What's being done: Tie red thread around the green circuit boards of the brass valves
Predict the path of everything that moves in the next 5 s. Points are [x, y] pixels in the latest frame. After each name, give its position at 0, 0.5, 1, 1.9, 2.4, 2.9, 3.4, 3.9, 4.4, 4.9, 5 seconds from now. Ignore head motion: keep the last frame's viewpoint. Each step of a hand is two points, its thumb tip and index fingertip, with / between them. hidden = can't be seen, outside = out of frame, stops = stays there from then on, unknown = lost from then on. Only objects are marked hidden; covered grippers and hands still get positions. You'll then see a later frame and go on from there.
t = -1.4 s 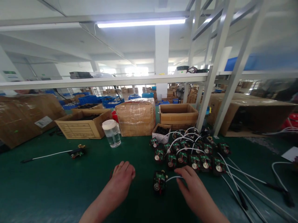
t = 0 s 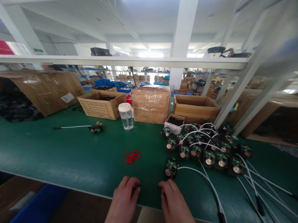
piece of red thread: hidden hidden hidden [173, 178] [173, 176] [174, 166] [173, 164] [173, 160] stops
left hand: [135, 187]/[140, 186] [154, 175]/[158, 175] [154, 180]/[157, 185] [170, 180]/[165, 185] [171, 175]/[167, 180] [166, 165]/[168, 170] [166, 161]/[168, 165] [165, 159]/[167, 162] [165, 157]/[168, 161] [167, 159]/[169, 161] [167, 159]/[169, 161]
right hand: [166, 198]/[156, 189] [172, 198]/[164, 188] [170, 195]/[165, 188] [176, 184]/[173, 174] [178, 179]/[178, 183] [181, 169]/[180, 173] [181, 166]/[179, 168] [180, 162]/[176, 163] [179, 162]/[176, 165] [180, 161]/[177, 163] [180, 160]/[177, 162]

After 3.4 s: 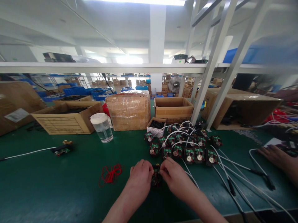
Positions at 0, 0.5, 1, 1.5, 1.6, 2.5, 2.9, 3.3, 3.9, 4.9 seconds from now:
left hand: [149, 170]/[152, 174] [148, 168]/[151, 171] [148, 166]/[151, 169] [150, 167]/[152, 169] [150, 167]/[152, 169] [152, 167]/[152, 167] [151, 166]/[152, 167] [152, 166]/[152, 168] [152, 169]/[153, 167] [152, 188]/[151, 167]
right hand: [165, 171]/[162, 175] [163, 167]/[160, 170] [163, 168]/[160, 171] [163, 166]/[160, 169] [164, 165]/[160, 168] [162, 167]/[160, 168] [162, 168]/[160, 168] [162, 167]/[160, 168] [163, 169]/[160, 168] [164, 188]/[159, 168]

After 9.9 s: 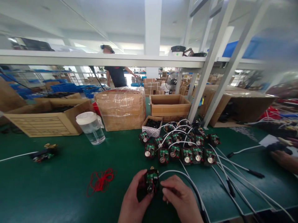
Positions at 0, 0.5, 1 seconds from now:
right hand: [164, 190]/[161, 187] [162, 187]/[162, 189] [156, 185]/[157, 189]

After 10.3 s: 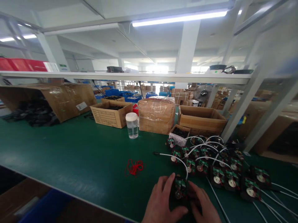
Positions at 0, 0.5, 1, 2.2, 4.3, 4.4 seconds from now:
piece of red thread: hidden [129, 164] [130, 161] hidden [184, 209] [184, 200]
left hand: [179, 207]/[172, 174] [124, 166]/[125, 167] [126, 161]/[127, 166] [157, 170]/[162, 173] unknown

